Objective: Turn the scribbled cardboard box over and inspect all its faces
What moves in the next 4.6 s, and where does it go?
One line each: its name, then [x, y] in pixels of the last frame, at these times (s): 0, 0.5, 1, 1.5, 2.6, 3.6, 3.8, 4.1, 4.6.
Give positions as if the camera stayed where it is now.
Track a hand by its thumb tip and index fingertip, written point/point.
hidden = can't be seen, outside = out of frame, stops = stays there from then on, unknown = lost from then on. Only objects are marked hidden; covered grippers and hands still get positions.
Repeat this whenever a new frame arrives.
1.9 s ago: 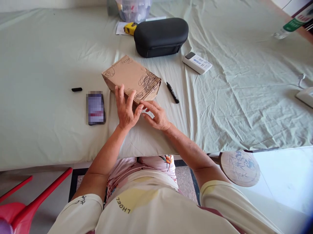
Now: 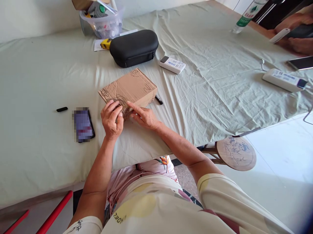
left hand: [119, 113]/[122, 107] [110, 111]/[111, 104] [116, 111]/[104, 100] [116, 113]/[108, 107] [112, 108]/[100, 97] [123, 108]/[117, 97] [118, 109]/[108, 96] [121, 109]/[103, 96] [119, 109]/[99, 97]
right hand: [132, 114]/[126, 102] [145, 101]/[148, 88] [146, 105]/[145, 98] [146, 104]/[146, 103] [150, 98]/[146, 89] [143, 100]/[145, 82] [144, 102]/[149, 82] [143, 103]/[153, 84] [142, 104]/[148, 86]

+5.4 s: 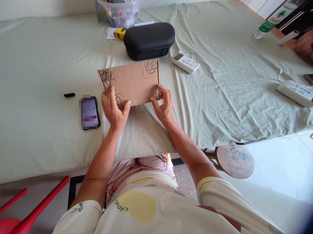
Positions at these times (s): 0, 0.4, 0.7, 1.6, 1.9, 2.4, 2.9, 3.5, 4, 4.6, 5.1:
scribbled cardboard box: [130, 83] [133, 83] [131, 82] [130, 86] [130, 86] [132, 85] [135, 82] [136, 82] stops
black marker pen: [169, 94] [169, 94] [169, 94] [169, 94] [169, 94] [165, 94] [180, 83] [138, 109] [130, 109] [171, 83] [173, 86]
left hand: [130, 101]/[112, 88] [140, 105]/[119, 90] [137, 103]/[114, 89] [119, 97]/[111, 90] [121, 98]/[111, 90] [121, 98]/[114, 90] [123, 100]/[117, 89] [127, 101]/[118, 88] [127, 101]/[119, 87] [126, 101]/[113, 85] [102, 96]/[85, 86]
right hand: [150, 97]/[155, 84] [143, 101]/[155, 83] [146, 100]/[156, 82] [155, 95]/[154, 87] [162, 91]/[162, 84] [164, 97]/[165, 90] [170, 88]/[172, 83] [141, 116]/[138, 113] [133, 118]/[128, 113] [162, 95]/[161, 84] [163, 95]/[169, 87]

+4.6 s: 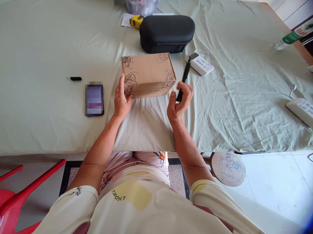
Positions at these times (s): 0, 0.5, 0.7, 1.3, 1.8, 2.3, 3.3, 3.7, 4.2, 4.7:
scribbled cardboard box: [148, 75] [149, 76] [149, 76] [149, 76] [149, 76] [149, 76] [149, 76] [149, 76] [150, 72] [149, 67]
black marker pen: [184, 81] [183, 86] stops
smartphone with lit screen: [94, 99] [94, 99] [94, 99] [99, 102] [110, 95] [128, 97] [93, 100] stops
left hand: [133, 93]/[123, 75] [109, 84]/[94, 71] [97, 91]/[79, 86] [107, 105]/[90, 102] [124, 104]/[102, 98] [141, 108]/[118, 99] [103, 105]/[88, 101] [108, 99]/[95, 87] [130, 95]/[126, 92] [125, 88]/[119, 81]
right hand: [172, 93]/[172, 80] [171, 94]/[178, 86] [171, 94]/[177, 86] [181, 89]/[185, 78] [150, 106]/[148, 93] [133, 120]/[137, 116] [173, 89]/[171, 85] [165, 93]/[169, 84] [161, 96]/[167, 85] [173, 93]/[180, 77]

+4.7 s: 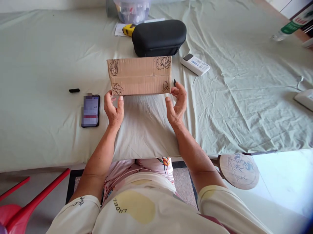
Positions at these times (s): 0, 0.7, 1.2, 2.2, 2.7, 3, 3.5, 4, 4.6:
scribbled cardboard box: [140, 76] [137, 87] [126, 84] [136, 78] [133, 80] [134, 78] [142, 79] [138, 80] [140, 81]
left hand: [120, 97]/[114, 90] [116, 96]/[105, 87] [125, 101]/[109, 81] [141, 108]/[136, 96] [135, 104]/[127, 94] [123, 101]/[117, 93] [127, 98]/[123, 99] [131, 100]/[124, 94] [144, 104]/[123, 91]
right hand: [168, 98]/[174, 81] [164, 99]/[167, 84] [141, 117]/[139, 109] [154, 104]/[156, 87] [158, 98]/[153, 96] [160, 97]/[155, 93] [158, 99]/[158, 87] [153, 105]/[152, 102] [144, 104]/[155, 98]

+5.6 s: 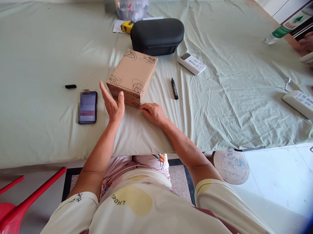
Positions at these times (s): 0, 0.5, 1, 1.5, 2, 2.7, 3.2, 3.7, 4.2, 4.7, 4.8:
scribbled cardboard box: [133, 77] [133, 74] [137, 74] [145, 79] [144, 80] [140, 80] [138, 79] [141, 78] [139, 78] [138, 76] [135, 75]
right hand: [142, 108]/[140, 110] [142, 108]/[139, 108] [139, 108]/[137, 94] [139, 107]/[137, 94] [158, 94]/[165, 79] [156, 97]/[165, 82] [155, 100]/[156, 94] [150, 98]/[159, 91] [146, 97]/[161, 85] [148, 96]/[159, 85] [151, 96]/[156, 87]

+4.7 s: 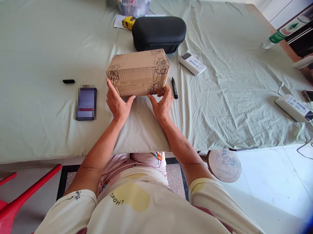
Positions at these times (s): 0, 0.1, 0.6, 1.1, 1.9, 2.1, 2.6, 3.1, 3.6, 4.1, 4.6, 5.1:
scribbled cardboard box: [138, 73] [136, 72] [133, 75] [132, 75] [139, 74] [139, 73] [141, 76] [137, 73] [137, 71] [146, 69] [142, 68] [140, 66]
left hand: [135, 96]/[106, 78] [133, 94]/[104, 77] [129, 93]/[112, 76] [144, 102]/[132, 82] [144, 101]/[137, 91] [142, 100]/[137, 92] [139, 100]/[135, 93] [133, 98]/[128, 91] [129, 97]/[124, 91] [137, 98]/[130, 95] [132, 95]/[127, 96] [134, 97]/[120, 82]
right hand: [148, 94]/[160, 83] [151, 94]/[157, 86] [140, 103]/[146, 107] [137, 106]/[137, 107] [141, 102]/[140, 95] [145, 99]/[144, 94] [167, 87]/[166, 81] [163, 88]/[159, 91] [164, 89]/[160, 88] [162, 90]/[161, 90] [148, 97]/[152, 97] [164, 89]/[162, 89]

